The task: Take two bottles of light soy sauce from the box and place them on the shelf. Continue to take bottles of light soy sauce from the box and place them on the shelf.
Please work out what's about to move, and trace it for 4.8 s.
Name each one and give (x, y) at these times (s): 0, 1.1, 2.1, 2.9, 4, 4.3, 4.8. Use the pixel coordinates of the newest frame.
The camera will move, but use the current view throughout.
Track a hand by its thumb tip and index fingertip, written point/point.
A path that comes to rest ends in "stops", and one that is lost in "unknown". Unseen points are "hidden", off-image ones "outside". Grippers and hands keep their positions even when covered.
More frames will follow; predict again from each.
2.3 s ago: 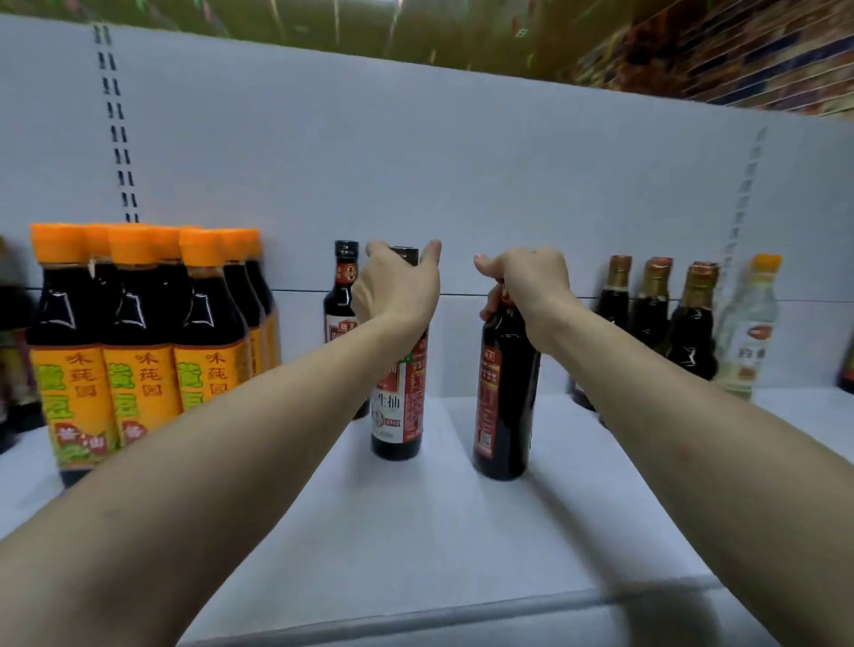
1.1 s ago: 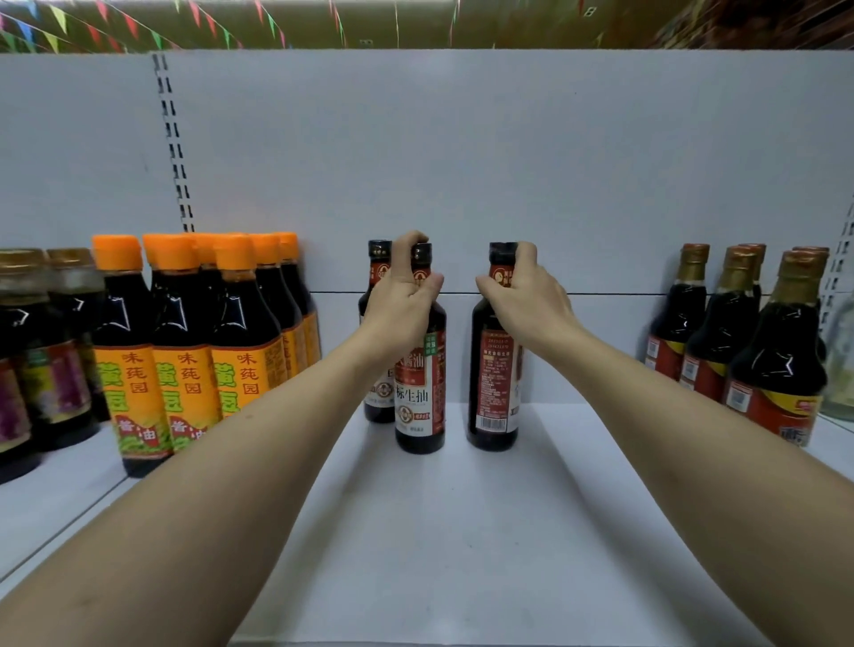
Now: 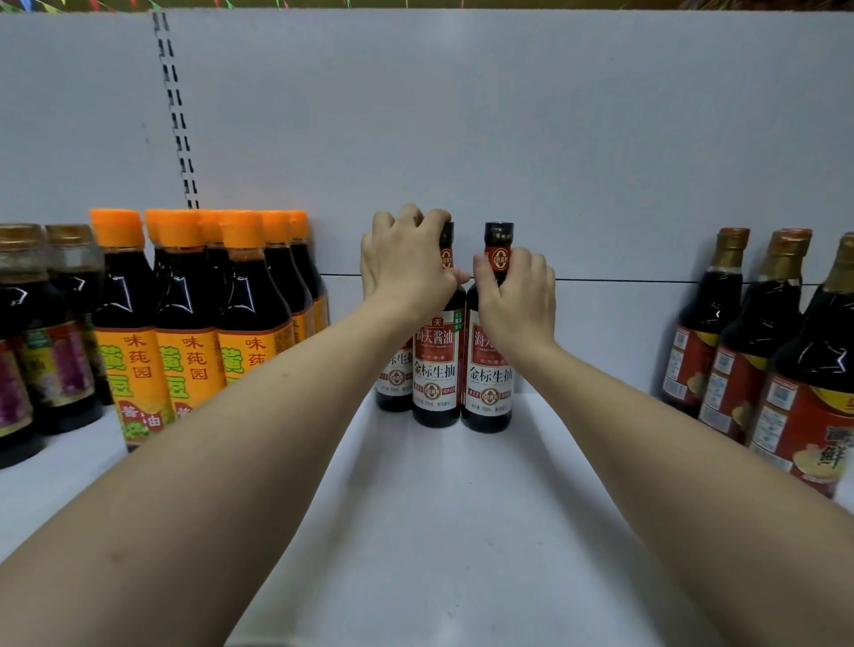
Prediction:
light soy sauce bottle with red and white label: (490, 336) (491, 324) (506, 343) hidden hidden hidden hidden
left hand: (468, 258)/(441, 211) (469, 250)/(443, 209) (431, 252)/(399, 142) unknown
right hand: (482, 252)/(496, 268) (489, 255)/(500, 262) (433, 289)/(463, 208) unknown

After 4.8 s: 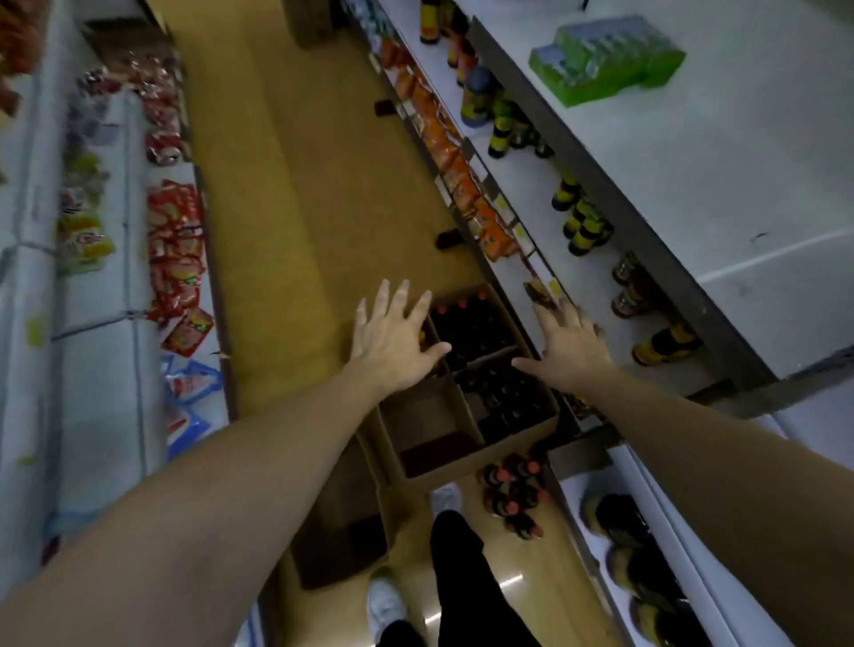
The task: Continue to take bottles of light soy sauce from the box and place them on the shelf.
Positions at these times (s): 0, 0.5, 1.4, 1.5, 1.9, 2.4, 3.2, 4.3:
light soy sauce bottle with red and white label: hidden hidden (474, 382) (473, 381) (474, 380) (479, 349) hidden hidden
light soy sauce bottle with red and white label: hidden hidden (518, 410) (518, 409) (522, 408) (533, 370) hidden hidden
left hand: (450, 337)/(427, 287) (473, 370)/(463, 347) (485, 384)/(471, 372) (485, 380)/(471, 371) (489, 377)/(481, 375) (507, 324)/(494, 334) unknown
right hand: (510, 357)/(540, 300) (505, 391)/(525, 371) (506, 403)/(519, 402) (505, 397)/(517, 401) (516, 393)/(519, 399) (567, 334)/(577, 345) unknown

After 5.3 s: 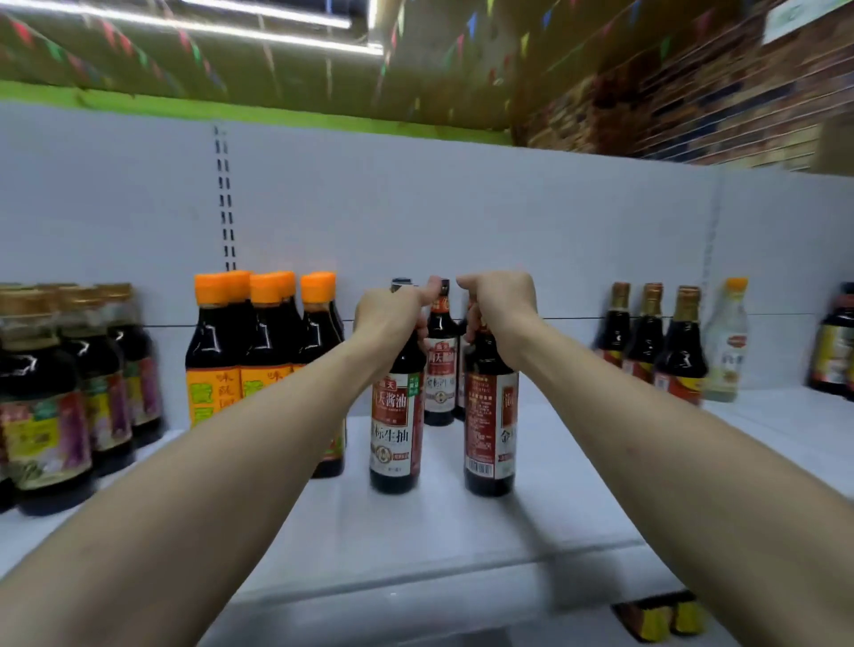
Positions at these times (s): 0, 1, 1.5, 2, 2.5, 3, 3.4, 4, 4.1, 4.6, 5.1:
light soy sauce bottle with red and white label: (398, 398) (407, 385) (410, 378) (409, 376) (409, 375) (408, 377) (409, 373) stops
light soy sauce bottle with red and white label: (491, 398) (525, 377) (511, 357) (504, 355) (507, 358) stops
left hand: (439, 278)/(426, 317) (434, 286)/(424, 318) (430, 287)/(422, 315) (426, 289)/(423, 312) (432, 284)/(425, 316) (433, 277)/(424, 307) (412, 324)/(408, 325) (408, 347)/(398, 337) (408, 348)/(395, 336) (406, 353)/(387, 345) (423, 332)/(374, 305)
right hand: (459, 286)/(462, 302) (510, 285)/(521, 294) (514, 268)/(515, 284) (501, 267)/(508, 283) (507, 267)/(522, 273) (395, 437)/(404, 407) (397, 453)/(409, 407) (397, 445)/(408, 409) (396, 446)/(408, 409) (399, 444)/(410, 409) (429, 414)/(450, 359)

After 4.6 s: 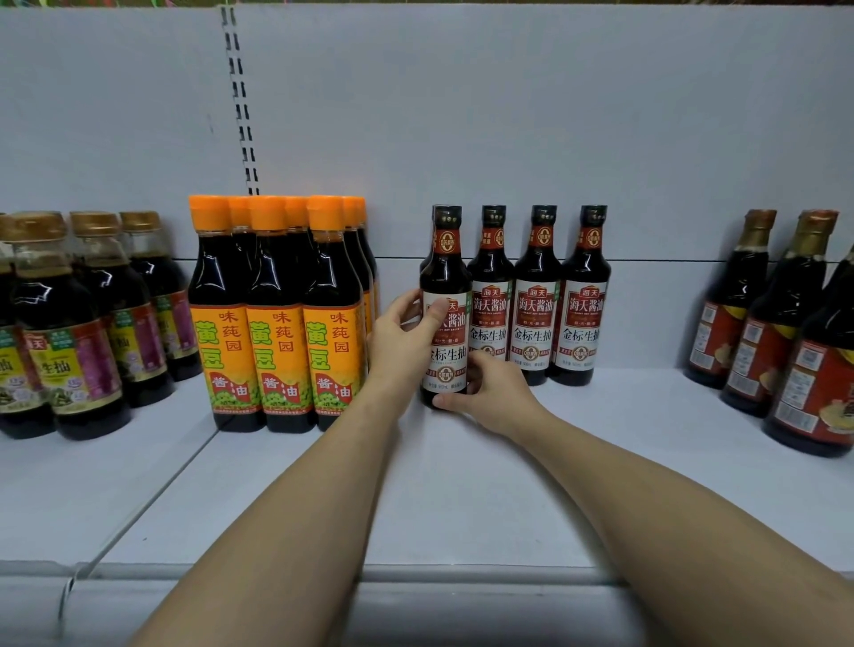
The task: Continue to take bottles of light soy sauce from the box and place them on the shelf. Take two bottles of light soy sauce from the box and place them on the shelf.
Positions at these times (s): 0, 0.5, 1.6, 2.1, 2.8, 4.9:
left hand: (442, 298)/(423, 287) (458, 271)/(400, 236) unknown
right hand: (433, 404)/(449, 364) (464, 373)/(498, 308) unknown

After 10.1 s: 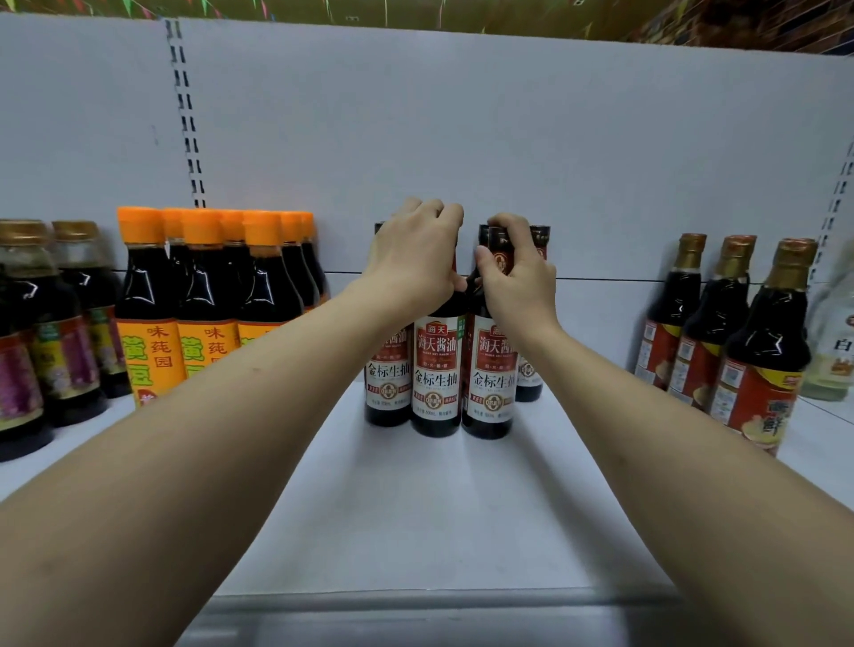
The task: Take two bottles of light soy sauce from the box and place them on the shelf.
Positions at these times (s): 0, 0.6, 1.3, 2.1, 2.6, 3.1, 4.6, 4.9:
left hand: (461, 274)/(446, 223) (463, 268)/(440, 219) (474, 256)/(470, 177) (161, 312)/(112, 174) outside unknown
right hand: (487, 247)/(490, 226) (483, 247)/(493, 227) (487, 254)/(524, 195) (174, 334)/(225, 191) outside unknown

